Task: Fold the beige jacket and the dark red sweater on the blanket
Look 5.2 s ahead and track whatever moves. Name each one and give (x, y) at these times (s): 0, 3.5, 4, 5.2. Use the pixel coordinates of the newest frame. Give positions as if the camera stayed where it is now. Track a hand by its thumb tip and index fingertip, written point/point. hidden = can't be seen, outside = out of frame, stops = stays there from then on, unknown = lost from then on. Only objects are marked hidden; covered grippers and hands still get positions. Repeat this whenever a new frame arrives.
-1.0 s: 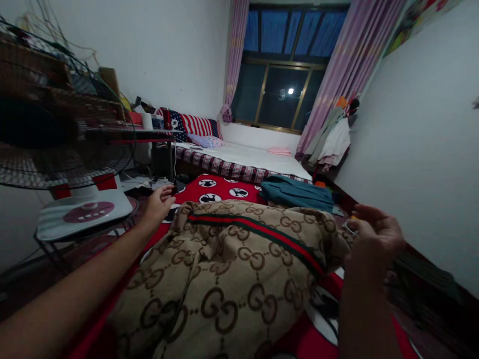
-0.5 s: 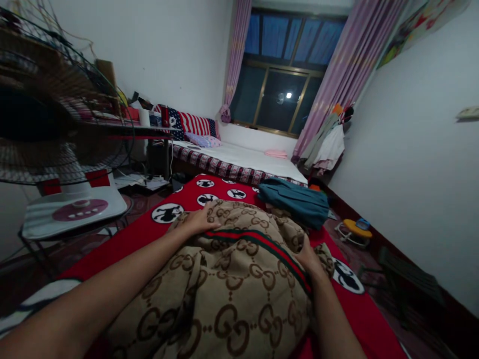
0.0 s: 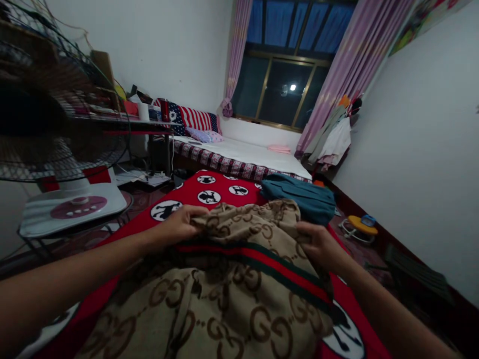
beige patterned jacket with red-green stripe: (228, 279) (242, 264) (234, 260) (234, 260)
left hand: (206, 227)/(212, 221) (247, 247)/(246, 230) (245, 247)/(245, 231) (219, 226)/(218, 213)
right hand: (296, 240)/(292, 240) (340, 245)/(341, 236) (262, 247)/(267, 233) (265, 248)/(268, 235)

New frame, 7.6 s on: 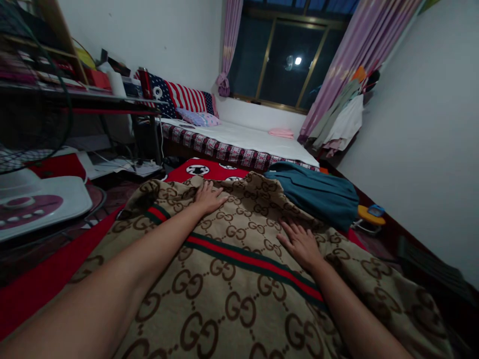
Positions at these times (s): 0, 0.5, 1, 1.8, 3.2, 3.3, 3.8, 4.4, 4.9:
beige patterned jacket with red-green stripe: (236, 269) (236, 269) (236, 269) (218, 282) (246, 290) (242, 290) (241, 303) (215, 314) (264, 301)
left hand: (227, 197)/(222, 188) (225, 214)/(221, 201) (212, 215)/(209, 201) (135, 218)/(130, 212) (218, 238)/(231, 217) (219, 240)/(232, 218) (223, 241)/(231, 228) (122, 288)/(128, 268) (256, 353)/(259, 331)
right hand: (278, 234)/(280, 220) (279, 229)/(281, 219) (238, 235)/(244, 219) (246, 234)/(245, 229) (313, 200)/(307, 197) (322, 217)/(316, 220) (266, 256)/(258, 240) (269, 225)/(262, 222) (293, 232)/(287, 224)

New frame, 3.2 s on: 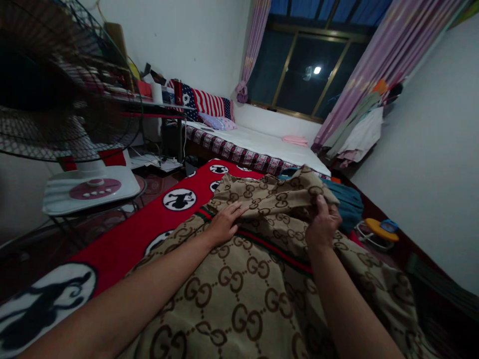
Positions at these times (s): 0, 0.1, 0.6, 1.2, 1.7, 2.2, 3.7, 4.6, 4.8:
beige patterned jacket with red-green stripe: (258, 264) (255, 265) (253, 276) (234, 278) (272, 275) (278, 247) stops
folded teal garment: (341, 199) (341, 199) (341, 199) (341, 199) (341, 199) (341, 199) (329, 190) (326, 192) (325, 193)
left hand: (238, 224)/(249, 209) (238, 226)/(249, 210) (241, 227)/(248, 218) (176, 245)/(176, 235) (268, 294)/(269, 287) (269, 236)/(266, 220) (264, 234)/(266, 220) unknown
right hand: (318, 199)/(313, 198) (324, 215)/(319, 217) (276, 242)/(269, 230) (280, 219)/(274, 216) (299, 228)/(295, 222) (296, 233)/(292, 225) (309, 202)/(304, 187) (307, 209)/(304, 190) (311, 212)/(307, 192)

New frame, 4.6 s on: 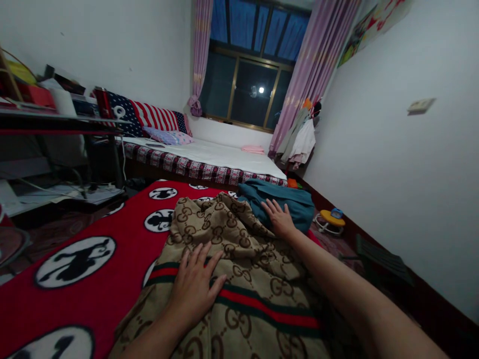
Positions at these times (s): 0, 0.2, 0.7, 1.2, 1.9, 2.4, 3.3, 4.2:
beige patterned jacket with red-green stripe: (236, 287) (236, 287) (236, 287) (236, 287) (226, 340) (203, 320) (208, 327) (208, 327)
folded teal garment: (280, 204) (279, 205) (277, 202) (278, 201) (284, 214) stops
right hand: (268, 222)/(262, 202) (273, 224)/(266, 203) (275, 207)/(267, 197) (266, 213)/(266, 198) unknown

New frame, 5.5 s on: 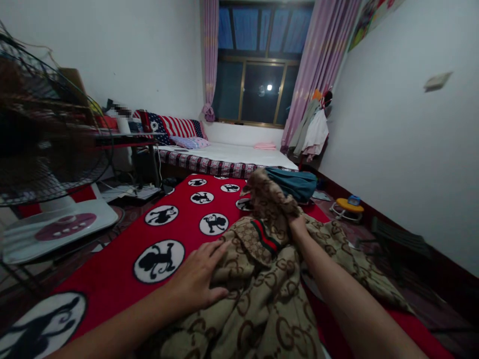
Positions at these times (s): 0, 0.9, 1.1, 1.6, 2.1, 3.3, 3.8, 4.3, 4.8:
beige patterned jacket with red-green stripe: (262, 264) (253, 265) (254, 247) (255, 217) (258, 216) (243, 250) (241, 247) (237, 246) (233, 244)
left hand: (224, 291)/(234, 245) (180, 277)/(205, 242) unknown
right hand: (284, 213)/(283, 211) (351, 239)/(350, 229) unknown

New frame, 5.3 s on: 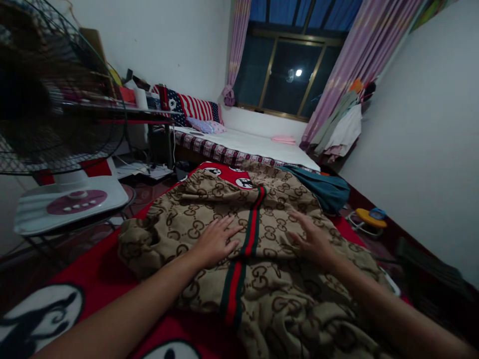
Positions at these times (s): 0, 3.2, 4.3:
beige patterned jacket with red-green stripe: (247, 249) (244, 247) (246, 260)
right hand: (290, 228)/(288, 213) (362, 251)/(359, 248) (279, 220)/(281, 215)

